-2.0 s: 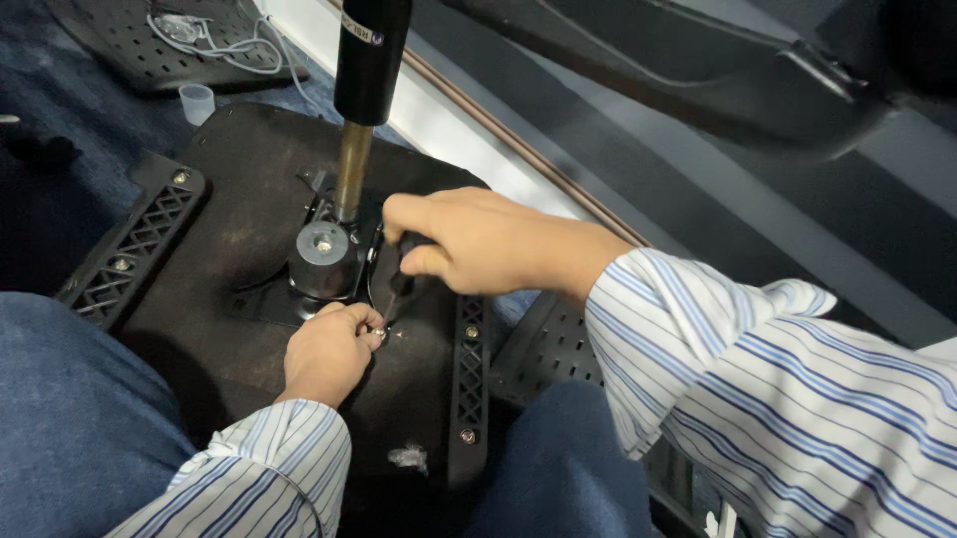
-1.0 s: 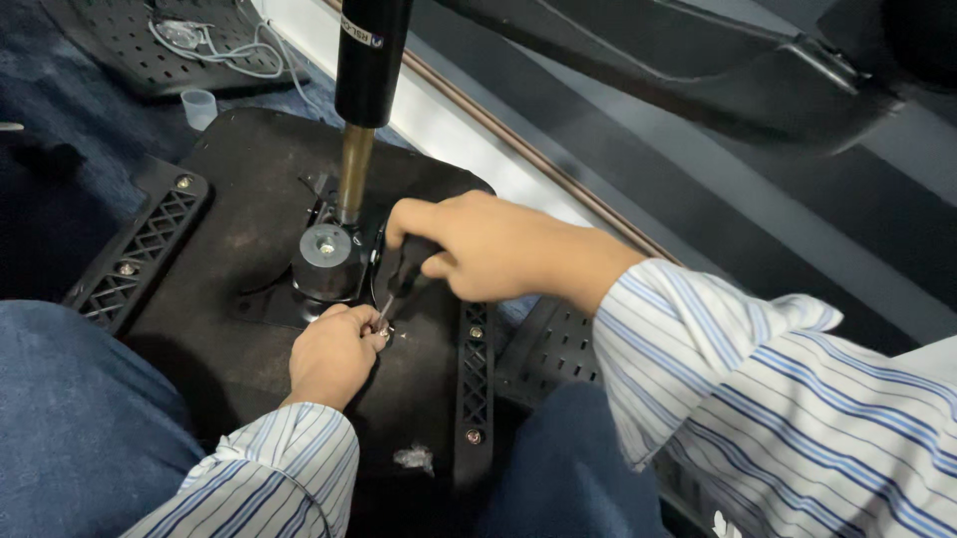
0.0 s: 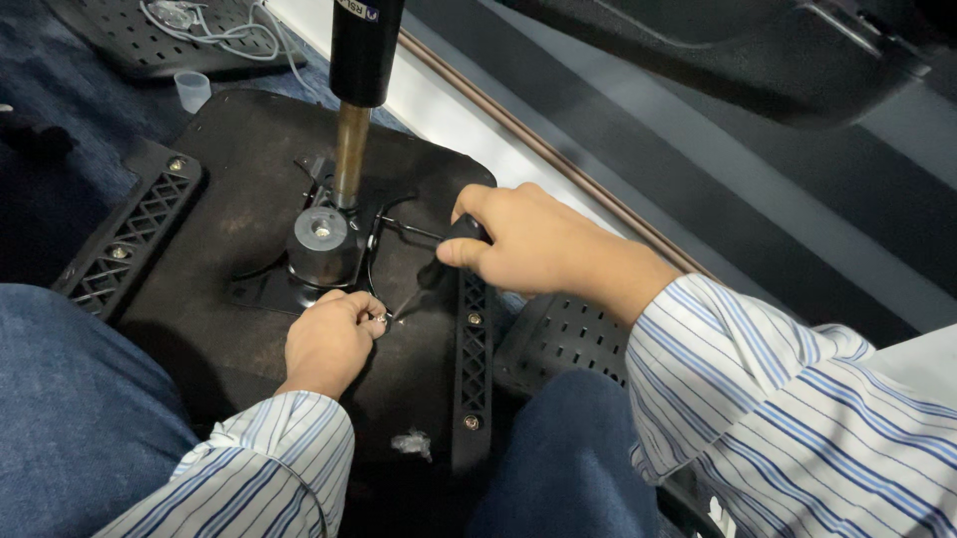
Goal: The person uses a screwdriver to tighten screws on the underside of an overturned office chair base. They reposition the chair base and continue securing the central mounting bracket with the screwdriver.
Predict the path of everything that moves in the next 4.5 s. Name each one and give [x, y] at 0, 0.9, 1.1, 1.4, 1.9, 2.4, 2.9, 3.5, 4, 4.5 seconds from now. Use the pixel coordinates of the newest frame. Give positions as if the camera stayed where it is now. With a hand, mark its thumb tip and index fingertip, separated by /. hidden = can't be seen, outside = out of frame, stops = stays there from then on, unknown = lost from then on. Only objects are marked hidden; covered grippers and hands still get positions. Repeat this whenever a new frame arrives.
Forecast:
black-handled screwdriver: [434, 272] [409, 268] [416, 265] [394, 268] [406, 266] [411, 264] [415, 261] [421, 268] [414, 264] [425, 278]
right hand: [442, 255]/[463, 226] [418, 254]/[424, 217] [418, 264]/[424, 219] [393, 252]/[390, 232] [421, 252]/[417, 227] [429, 256]/[417, 230] [415, 245]/[426, 212] [439, 258]/[437, 234] [432, 262]/[428, 220] [432, 279]/[459, 257]

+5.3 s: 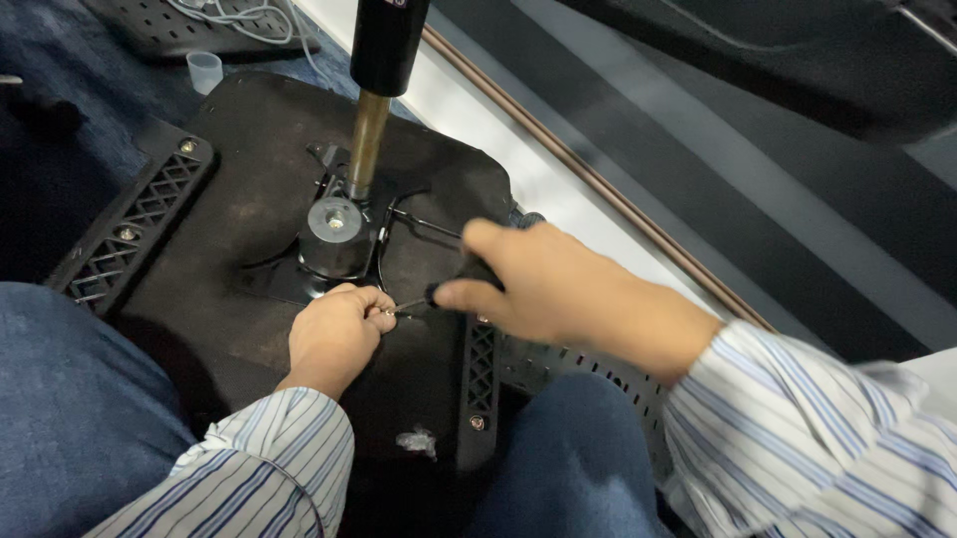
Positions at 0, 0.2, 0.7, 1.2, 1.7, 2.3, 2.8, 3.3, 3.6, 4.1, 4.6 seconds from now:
black-handled screwdriver: [444, 293] [426, 265] [432, 261] [413, 265] [424, 265] [427, 256] [423, 260] [434, 263] [437, 268] [449, 269] [431, 262]
right hand: [444, 295]/[476, 263] [411, 242]/[454, 204] [439, 252]/[449, 205] [425, 260]/[414, 215] [437, 255]/[442, 220] [440, 240]/[448, 205] [428, 240]/[443, 214] [433, 238]/[439, 206] [451, 261]/[439, 235] [467, 268]/[452, 251] [446, 258]/[435, 212]

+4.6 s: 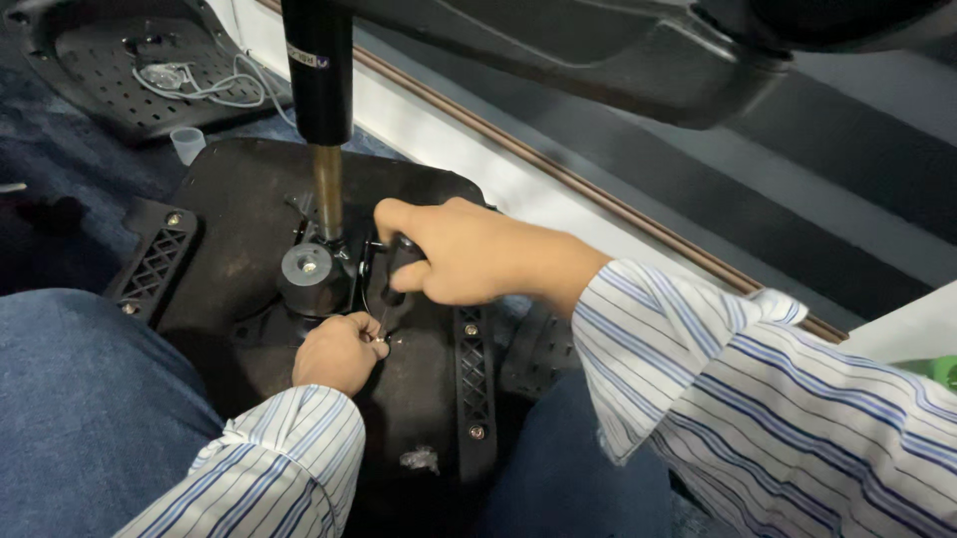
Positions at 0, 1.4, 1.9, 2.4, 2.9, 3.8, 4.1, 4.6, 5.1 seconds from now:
black-handled screwdriver: [395, 290] [392, 298] [430, 259] [472, 311] [486, 279] [467, 330] [479, 335] [435, 321] [391, 328]
small metal screw: [377, 339] [379, 344] [383, 340] [393, 357] [390, 343] hidden hidden hidden [387, 348]
left hand: [383, 349]/[377, 337] [384, 355]/[377, 346] [388, 350]/[377, 345] [393, 350]/[377, 345] [388, 344]/[386, 337] [386, 337]/[378, 338] [396, 331]/[375, 332] [398, 334]/[377, 337] [378, 331]/[369, 335]
right hand: [407, 284]/[392, 244] [405, 290]/[401, 272] [462, 237]/[456, 215] [537, 283]/[520, 307] [547, 292]/[513, 312] [464, 371]/[456, 359] [473, 385]/[463, 367] [407, 362]/[408, 352] [383, 348]/[403, 349]

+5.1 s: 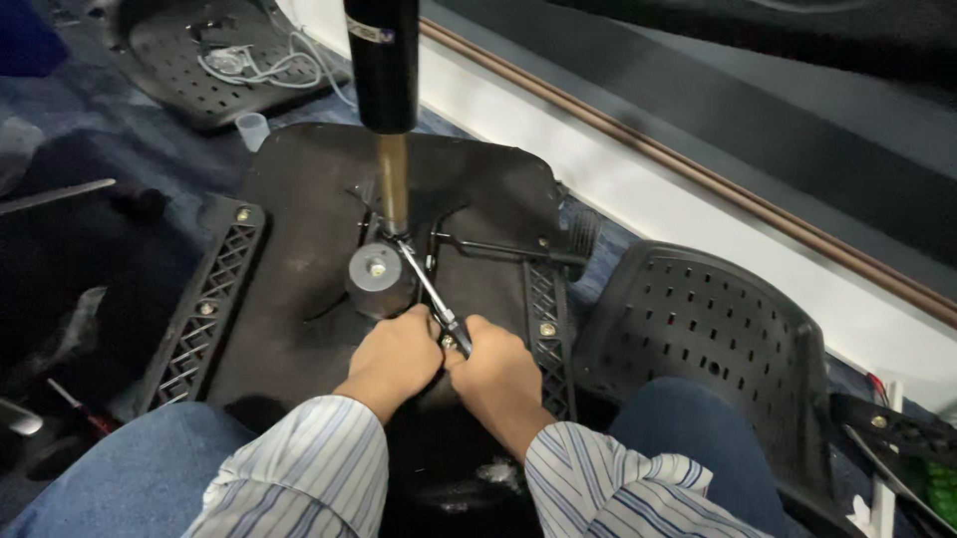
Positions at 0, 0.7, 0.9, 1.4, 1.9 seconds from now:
black-handled screwdriver: [450, 321] [460, 317] [483, 313] [507, 312] [495, 322]
left hand: [437, 324]/[428, 327] [436, 330]/[434, 333] [444, 340]/[450, 339] [462, 327]/[435, 325] [456, 326]/[434, 320]
right hand: [444, 343]/[463, 343] [451, 336]/[455, 333] [459, 341]/[470, 322] [476, 336]/[483, 323] [468, 352]/[474, 338]

